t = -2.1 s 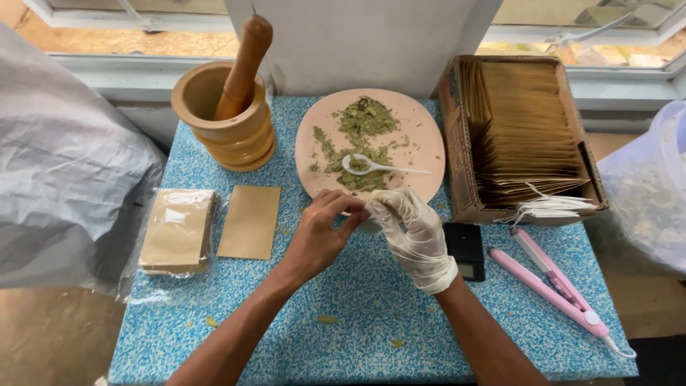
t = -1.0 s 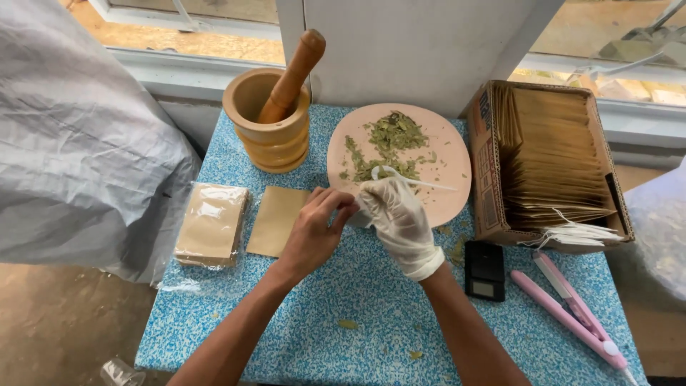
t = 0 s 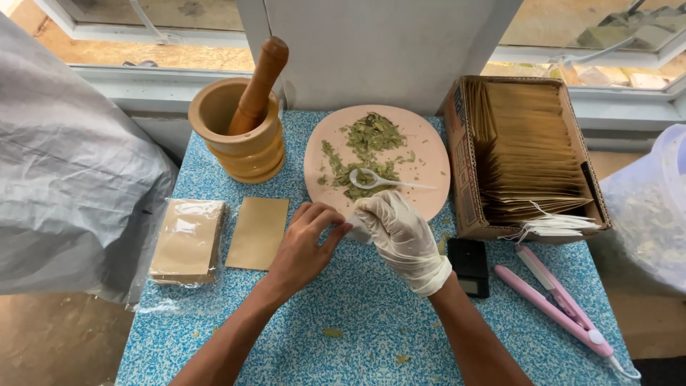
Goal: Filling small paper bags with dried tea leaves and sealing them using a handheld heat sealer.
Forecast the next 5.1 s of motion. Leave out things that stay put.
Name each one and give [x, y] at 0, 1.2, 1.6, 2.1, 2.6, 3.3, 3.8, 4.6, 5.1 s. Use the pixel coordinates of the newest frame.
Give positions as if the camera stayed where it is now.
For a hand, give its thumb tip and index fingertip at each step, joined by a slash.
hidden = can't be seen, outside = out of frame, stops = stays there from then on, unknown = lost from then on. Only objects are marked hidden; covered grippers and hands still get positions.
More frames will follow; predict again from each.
white tea bag: [357, 227] [356, 228] [357, 227] [357, 226] [354, 227] [377, 228] [382, 231] [380, 237] [373, 205]
left hand: [350, 227]/[345, 226] [349, 224]/[347, 220] [349, 225]/[346, 221] [348, 225]/[347, 222] [351, 227]/[350, 220] [372, 227]/[373, 220] [371, 229]/[373, 227] [386, 248]/[376, 210] [372, 219]/[369, 220]
right hand: [363, 207]/[362, 208] [362, 208]/[360, 208] [364, 208]/[359, 208] [362, 207]/[361, 207] [361, 210]/[359, 214] [377, 207]/[373, 208] [386, 212]/[383, 212] [381, 214]/[378, 213] [360, 227]/[363, 219]

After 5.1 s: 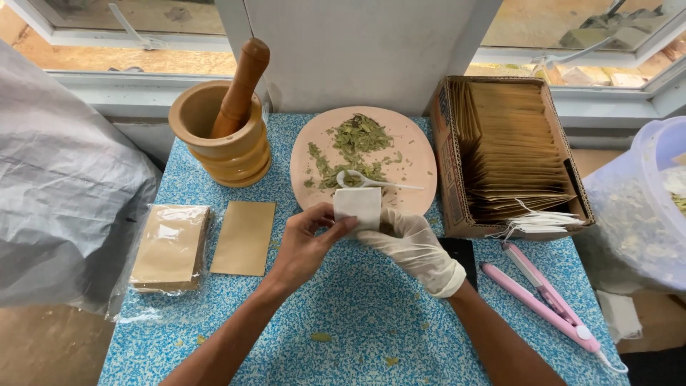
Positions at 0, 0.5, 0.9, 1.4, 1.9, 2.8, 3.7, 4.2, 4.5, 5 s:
white tea bag: [357, 208] [366, 217] [361, 229] [355, 217] [363, 217] [361, 222] [333, 210] [265, 191] stops
left hand: [357, 223]/[353, 223] [365, 244]/[349, 200] [360, 237]/[358, 227] [359, 230]/[350, 228] [359, 232]/[347, 199] [353, 223]/[345, 190] [318, 209]/[320, 200] [253, 190]/[248, 181] stops
right hand: [345, 231]/[348, 222] [348, 227]/[345, 214] [341, 236]/[344, 225] [344, 236]/[344, 223] [343, 232]/[348, 220] [348, 231]/[351, 219] [353, 223]/[353, 206] [252, 213]/[276, 211] [237, 222]/[263, 212] [242, 221]/[268, 197]

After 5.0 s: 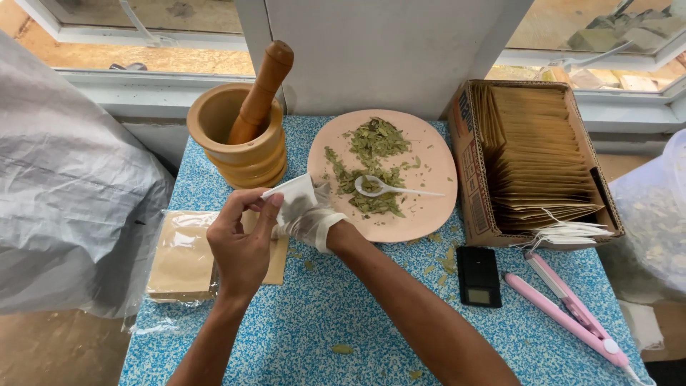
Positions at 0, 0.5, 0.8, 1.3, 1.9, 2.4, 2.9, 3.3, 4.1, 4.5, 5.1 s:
white tea bag: [293, 197] [287, 194] [287, 194] [283, 195] [376, 240] [385, 254] [391, 261] [394, 252] [391, 253] [392, 251] [400, 240]
brown paper envelope: [275, 254] [275, 252] [276, 251] [278, 253] [389, 265] [393, 269] [395, 274] [389, 256] [397, 266] [399, 264] [394, 257]
left hand: [279, 199]/[272, 189] [272, 197]/[265, 187] [271, 197]/[264, 186] [268, 197]/[260, 191] [367, 240]/[364, 232] [377, 246]/[376, 241] [381, 257]/[382, 249] [369, 241]/[372, 233] [378, 253]/[380, 244] [372, 247]/[376, 241] [377, 253]/[377, 237]
right hand: [261, 225]/[286, 201] [262, 235]/[288, 199] [268, 241]/[295, 198] [273, 178]/[275, 183] [385, 223]/[383, 212] [411, 227]/[403, 216] [392, 254]/[393, 243] [403, 239]/[404, 240] [396, 243]/[400, 239] [386, 260]/[388, 244] [395, 256]/[398, 244]

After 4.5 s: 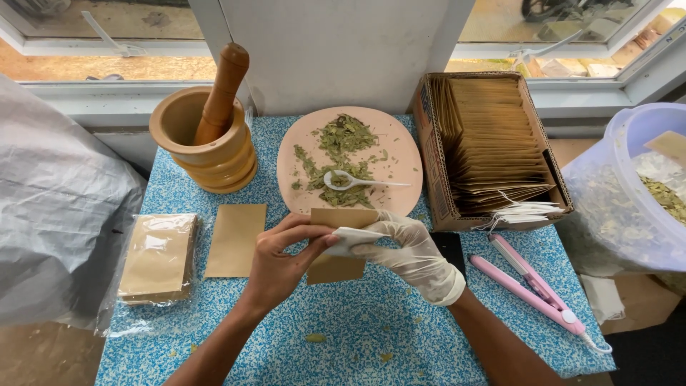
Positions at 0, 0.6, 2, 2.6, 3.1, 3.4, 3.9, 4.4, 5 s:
white tea bag: [353, 240] [360, 230] [305, 216] stops
brown paper envelope: [339, 247] [335, 240] [350, 235] [350, 238] [350, 239] [349, 239] [349, 240] [349, 240] [351, 246]
left hand: [332, 238]/[335, 232] [336, 243]/[337, 228] [315, 222]/[312, 219] [304, 224]/[313, 218] stops
right hand: [348, 250]/[350, 234] [356, 245]/[359, 234] [354, 232]/[357, 207] [353, 233]/[353, 209] [353, 233]/[352, 211] [352, 234]/[352, 211] [351, 234]/[350, 212] [351, 234]/[350, 212] [355, 228]/[351, 216]

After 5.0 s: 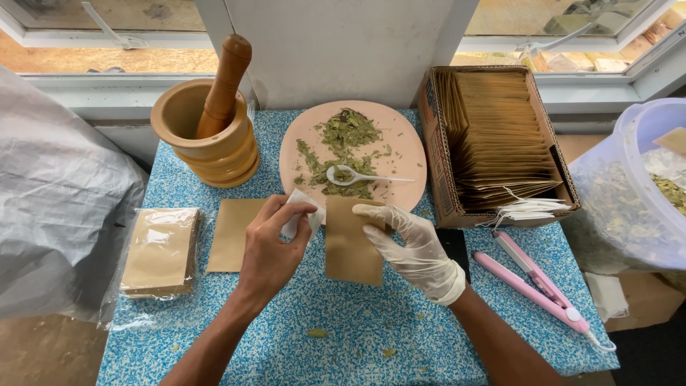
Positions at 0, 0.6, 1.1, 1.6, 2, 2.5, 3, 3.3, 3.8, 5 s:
white tea bag: [304, 212] [305, 226] [316, 230] [315, 229] [317, 228] [314, 230] [322, 237] [326, 240] [325, 240] [265, 209]
brown paper envelope: [355, 240] [359, 260] [359, 264] [352, 269] [351, 265] [357, 267] [363, 267] [364, 271] [364, 271] [281, 233]
left hand: [306, 218]/[315, 210] [332, 229]/[332, 229] [338, 238]/[339, 235] [336, 239]/[333, 237] [340, 238]/[334, 237] [337, 242]/[334, 242] [342, 248]/[346, 247] [347, 251]/[347, 252] [345, 249]/[344, 253] [281, 204]/[277, 205]
right hand: [358, 223]/[355, 210] [357, 240]/[354, 209] [357, 235]/[357, 228] [361, 237]/[364, 234] [350, 270]/[352, 262] [366, 243]/[363, 245] [357, 238]/[354, 231] [356, 240]/[353, 235] [357, 241]/[353, 237] [274, 205]/[287, 202]

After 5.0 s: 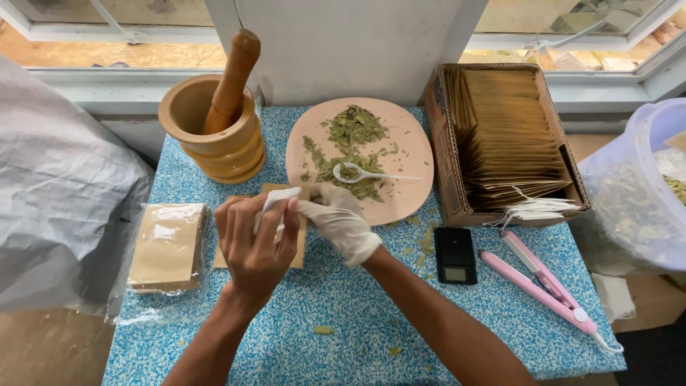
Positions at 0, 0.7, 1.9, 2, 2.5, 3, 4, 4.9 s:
white tea bag: [277, 204] [323, 204] [361, 231] [361, 231] [356, 220] [350, 218] [358, 235] [362, 238]
brown paper envelope: [289, 228] [256, 226] stops
pink handheld heat sealer: [538, 284] [538, 284] [538, 284] [538, 284] [529, 276] [526, 273] [406, 226] [405, 231]
left hand: [292, 200]/[289, 200] [325, 219]/[342, 204] [348, 228]/[348, 221] [347, 225]/[348, 219] [340, 224]/[340, 211] [334, 218]/[335, 209] [342, 229]/[349, 219] [346, 226]/[352, 226]
right hand: [283, 200]/[296, 198] [358, 215]/[331, 150] [365, 232]/[369, 220] [365, 233]/[368, 218] [490, 282]/[539, 237] [513, 292]/[521, 253] [383, 246]/[396, 201] [381, 241]/[393, 213]

